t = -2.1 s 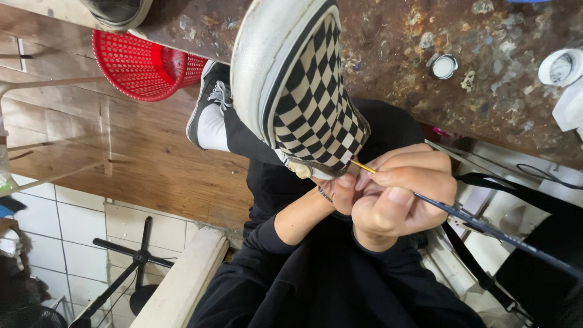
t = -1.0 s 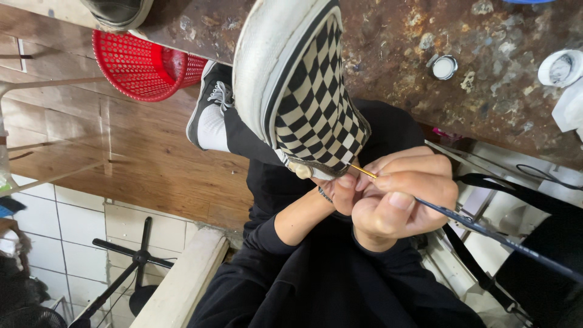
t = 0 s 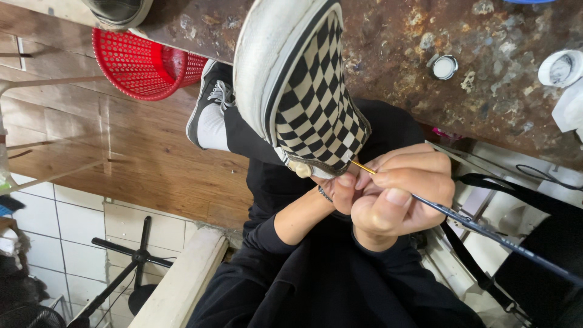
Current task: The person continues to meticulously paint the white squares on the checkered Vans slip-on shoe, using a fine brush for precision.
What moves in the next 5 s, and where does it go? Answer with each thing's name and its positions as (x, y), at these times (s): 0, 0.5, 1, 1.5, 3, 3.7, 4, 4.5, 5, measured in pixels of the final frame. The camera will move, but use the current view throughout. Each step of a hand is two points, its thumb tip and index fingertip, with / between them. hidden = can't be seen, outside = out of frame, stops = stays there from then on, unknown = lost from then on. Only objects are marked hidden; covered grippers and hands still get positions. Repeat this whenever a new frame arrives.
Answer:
checkered slip-on shoe: hidden hidden (307, 68) (290, 46) (317, 99) (321, 96) (320, 108) (366, 171) (361, 166)
fine paintbrush with dark blue handle: (465, 220) (466, 215) (531, 236) (555, 186) (556, 97) (535, 89) (543, 102) (582, 189) (516, 208)
right hand: (403, 183)/(393, 175) (409, 174)/(398, 169) (486, 210)/(462, 195) (519, 162)/(504, 159) (527, 84)/(512, 76) (487, 77)/(472, 73) (523, 88)/(509, 78) outside (479, 192)/(455, 177)

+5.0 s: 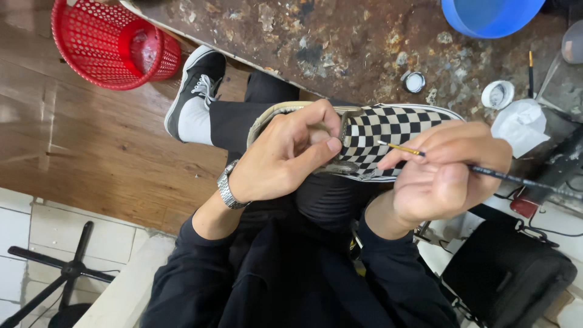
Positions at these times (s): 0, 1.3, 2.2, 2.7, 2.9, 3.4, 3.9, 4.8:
checkered slip-on shoe: (360, 139) (367, 148) (376, 161) (372, 157) stops
fine paintbrush with dark blue handle: (483, 170) (488, 175) (478, 208) (462, 218) (460, 218) (458, 220) stops
left hand: (341, 139)/(328, 148) (359, 145)/(338, 186) (373, 173)/(353, 190) (371, 168)/(351, 185) (368, 166)/(350, 184) stops
right hand: (456, 158)/(436, 150) (462, 164)/(445, 159) (454, 195)/(427, 196) (441, 203)/(417, 206) (437, 203)/(415, 204) (430, 204)/(414, 206) stops

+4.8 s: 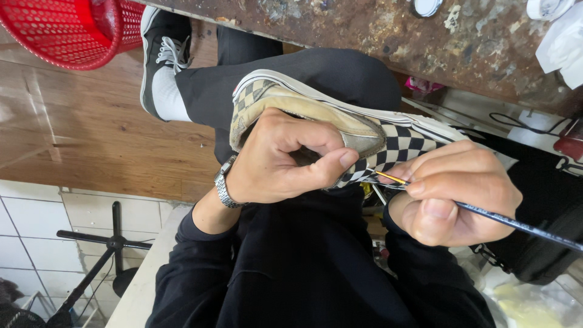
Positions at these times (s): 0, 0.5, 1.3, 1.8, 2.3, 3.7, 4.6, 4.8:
checkered slip-on shoe: (355, 135) (356, 135) (357, 136) (357, 136) (357, 135) (356, 135) (366, 148) (372, 150)
fine paintbrush with dark blue handle: (477, 210) (478, 211) (478, 208) (478, 207) (478, 206) (478, 208) (576, 59) outside
left hand: (354, 151)/(329, 174) (354, 151)/(329, 174) (355, 152)/(329, 176) (354, 153)/(330, 175) (354, 152)/(331, 177) (354, 151)/(329, 176) (352, 162)/(328, 188) (348, 155)/(317, 181)
right hand: (439, 197)/(418, 188) (439, 197)/(418, 188) (438, 193)/(420, 184) (439, 190)/(418, 182) (439, 190)/(419, 182) (441, 197)/(417, 186) outside/(566, 193) (561, 53)/(525, 39)

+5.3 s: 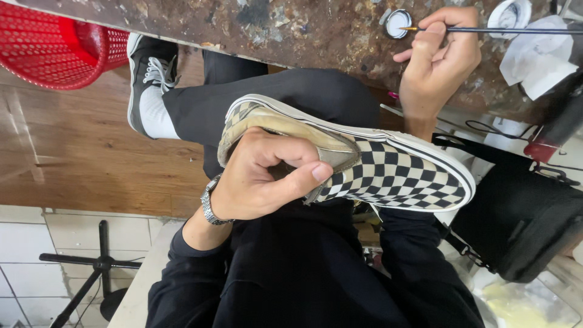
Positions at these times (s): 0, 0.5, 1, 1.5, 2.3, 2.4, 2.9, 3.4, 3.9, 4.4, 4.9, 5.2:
checkered slip-on shoe: (349, 159) (347, 160) (334, 149) stops
fine paintbrush with dark blue handle: (487, 30) (477, 107) (464, 205) (460, 208) (460, 209) (459, 209) (459, 206) stops
right hand: (438, 24)/(426, 24) (554, 248)/(508, 224) (428, 190)/(409, 188) (419, 192)/(403, 188) (417, 195)/(402, 187) (416, 194)/(402, 185) (416, 188)/(400, 183) stops

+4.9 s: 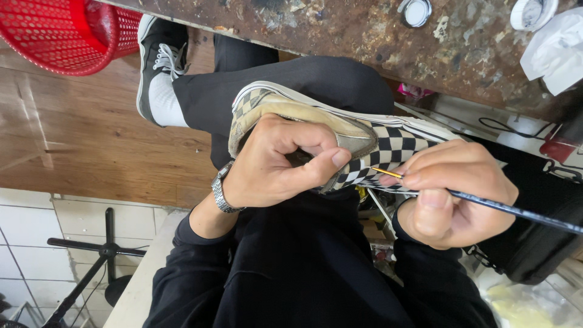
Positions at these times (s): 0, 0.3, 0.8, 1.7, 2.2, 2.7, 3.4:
checkered slip-on shoe: (352, 139) (352, 139) (351, 140) (350, 132) (287, 72) (318, 65) (302, 65)
fine paintbrush with dark blue handle: (475, 200) (476, 198) (476, 199) outside (547, 38) (533, 23) (456, 125)
left hand: (345, 152)/(322, 177) (345, 151)/(322, 177) (344, 152)/(321, 177) (237, 152)/(304, 160) (244, 194)/(304, 146) (232, 176)/(312, 133) (287, 142)/(274, 169)
right hand: (435, 182)/(417, 180) (434, 180)/(414, 176) (435, 179)/(413, 174) outside (472, 25)/(453, 20) (463, 16)/(449, 13) (431, 121)/(404, 109)

